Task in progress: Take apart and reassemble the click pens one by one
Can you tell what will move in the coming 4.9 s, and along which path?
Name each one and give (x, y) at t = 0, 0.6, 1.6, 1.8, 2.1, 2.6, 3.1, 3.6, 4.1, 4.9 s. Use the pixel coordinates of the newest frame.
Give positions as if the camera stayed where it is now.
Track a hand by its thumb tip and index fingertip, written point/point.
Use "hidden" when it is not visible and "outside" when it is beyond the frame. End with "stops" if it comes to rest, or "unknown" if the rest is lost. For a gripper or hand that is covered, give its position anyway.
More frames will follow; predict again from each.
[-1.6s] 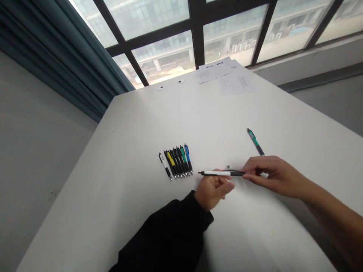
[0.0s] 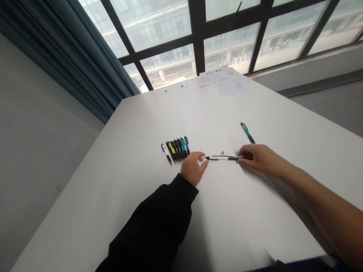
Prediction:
white click pen barrel with black grip: (222, 158) (220, 164) (218, 177) (219, 178) (219, 182) (220, 182) (219, 182) (220, 180) (219, 178) (221, 176)
thin ink refill: hidden (222, 154) (235, 147) (244, 143) (241, 150) (242, 152) (241, 153) (234, 162) hidden hidden
left hand: (206, 161)/(205, 156) (221, 165)/(220, 164) (221, 171)/(224, 166) (223, 173)/(225, 172) (225, 176)/(225, 180) (226, 177)/(225, 180) (228, 176)/(227, 180) (229, 175)/(227, 177) (229, 176)/(226, 176) (229, 174)/(226, 174)
right hand: (239, 160)/(240, 158) (234, 159)/(235, 158) (246, 146)/(246, 147) (253, 138)/(251, 140) (249, 139)/(252, 145) (248, 140)/(253, 144) (246, 143)/(251, 147) (235, 164)/(232, 165) (233, 163)/(234, 167) (236, 166)/(232, 159)

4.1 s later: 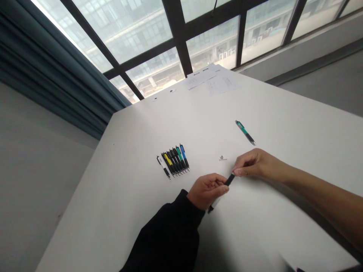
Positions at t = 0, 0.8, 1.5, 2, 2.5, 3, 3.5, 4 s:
white click pen barrel with black grip: (222, 193) (223, 190) (221, 186) (221, 186) (215, 181) (212, 179) (221, 189) (219, 187)
small pen spring: (223, 159) (223, 159) (223, 159) (223, 159) (222, 165) (221, 171) (233, 163) (231, 175)
left hand: (232, 190)/(229, 187) (232, 188)/(229, 186) (225, 181)/(228, 180) (224, 179)/(227, 178) (215, 172)/(218, 171) (212, 171)/(216, 169) (227, 183)/(227, 183) (225, 180)/(226, 180)
right hand: (234, 173)/(236, 177) (238, 179)/(232, 169) (232, 164)/(232, 161) (230, 162)/(229, 164) (226, 173)/(219, 171) (224, 177)/(222, 180) (233, 166)/(235, 168) (238, 180)/(239, 183)

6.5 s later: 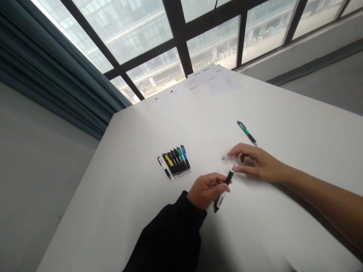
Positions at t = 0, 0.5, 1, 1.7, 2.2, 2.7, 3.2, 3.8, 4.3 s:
silver pen tip cone: (223, 158) (232, 159) (235, 164) (235, 172) (235, 175) (237, 176) (237, 177) (238, 179) hidden
left hand: (230, 186)/(230, 185) (229, 185)/(229, 183) (231, 186)/(230, 186) (232, 189)/(231, 190) (233, 190)/(231, 192) (233, 192)/(232, 192) (233, 192)/(232, 193) (233, 192)/(232, 193) (235, 196)/(229, 192)
right hand: (234, 170)/(228, 157) (234, 162)/(231, 156) (238, 166)/(234, 157) (236, 173)/(234, 170) (236, 177)/(238, 176) (235, 181)/(237, 179) (234, 182)/(244, 187) (235, 178)/(249, 183) (234, 181)/(247, 185)

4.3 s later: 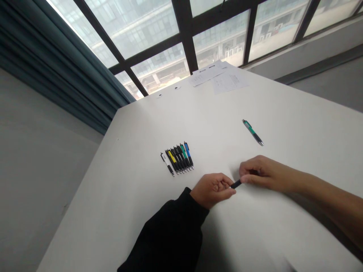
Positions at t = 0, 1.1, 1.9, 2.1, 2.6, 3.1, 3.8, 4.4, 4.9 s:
white click pen barrel with black grip: (228, 190) (215, 180) (215, 180) (215, 179) (212, 172) (241, 136) (248, 133) stops
silver pen tip cone: hidden (234, 202) (232, 203) (231, 202) (228, 187) hidden hidden hidden hidden
left hand: (239, 195)/(233, 191) (211, 163)/(207, 153) (218, 170)/(211, 153) (217, 170)/(211, 153) (214, 163)/(203, 150) (216, 163)/(205, 155) (217, 163)/(210, 160) (216, 163)/(211, 162) (206, 165)/(205, 163)
right hand: (239, 180)/(252, 185) (228, 194)/(228, 193) (226, 193)/(226, 194) (226, 193)/(226, 194) (225, 195)/(240, 197) (249, 149)/(254, 156) (254, 146)/(261, 152) (255, 146)/(261, 153) (250, 148)/(259, 156)

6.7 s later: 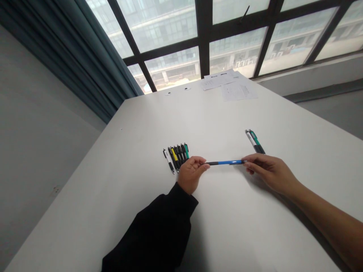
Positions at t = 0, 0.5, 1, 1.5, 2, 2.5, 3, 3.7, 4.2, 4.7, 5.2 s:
left hand: (209, 165)/(205, 163) (204, 160)/(204, 161) (203, 160)/(204, 164) (203, 160)/(204, 166) (203, 159)/(204, 169) (203, 159)/(204, 172) (204, 160)/(203, 174) (204, 160)/(202, 177) (204, 160)/(206, 172) (205, 162)/(206, 169) (207, 164)/(207, 164)
right hand: (245, 164)/(242, 163) (247, 163)/(245, 166) (247, 162)/(247, 170) (247, 162)/(248, 170) (247, 162)/(250, 173) (246, 161)/(253, 175) (247, 161)/(258, 176) (246, 161)/(258, 179) (246, 161)/(254, 177) (247, 160)/(254, 174) (247, 162)/(249, 169)

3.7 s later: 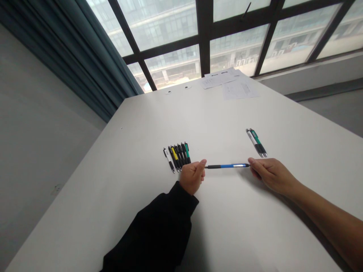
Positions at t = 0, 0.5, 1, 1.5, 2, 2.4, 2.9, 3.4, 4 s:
blue click pen: (227, 166) (227, 164) (227, 163) (227, 161) (227, 163) (227, 164) (242, 188) (214, 179) (212, 182)
left hand: (204, 159)/(202, 177) (204, 159)/(206, 172) (205, 161)/(207, 168) (207, 164)/(207, 163) (205, 162)/(206, 169) (207, 161)/(206, 174) (244, 206)/(244, 199) (235, 182)/(225, 182) (228, 174)/(220, 194)
right hand: (247, 160)/(259, 179) (247, 161)/(255, 177) (248, 160)/(255, 174) (247, 161)/(250, 169) (248, 161)/(256, 175) (248, 159)/(257, 176) (248, 159)/(247, 173) (234, 183)/(233, 187) (232, 179)/(244, 192)

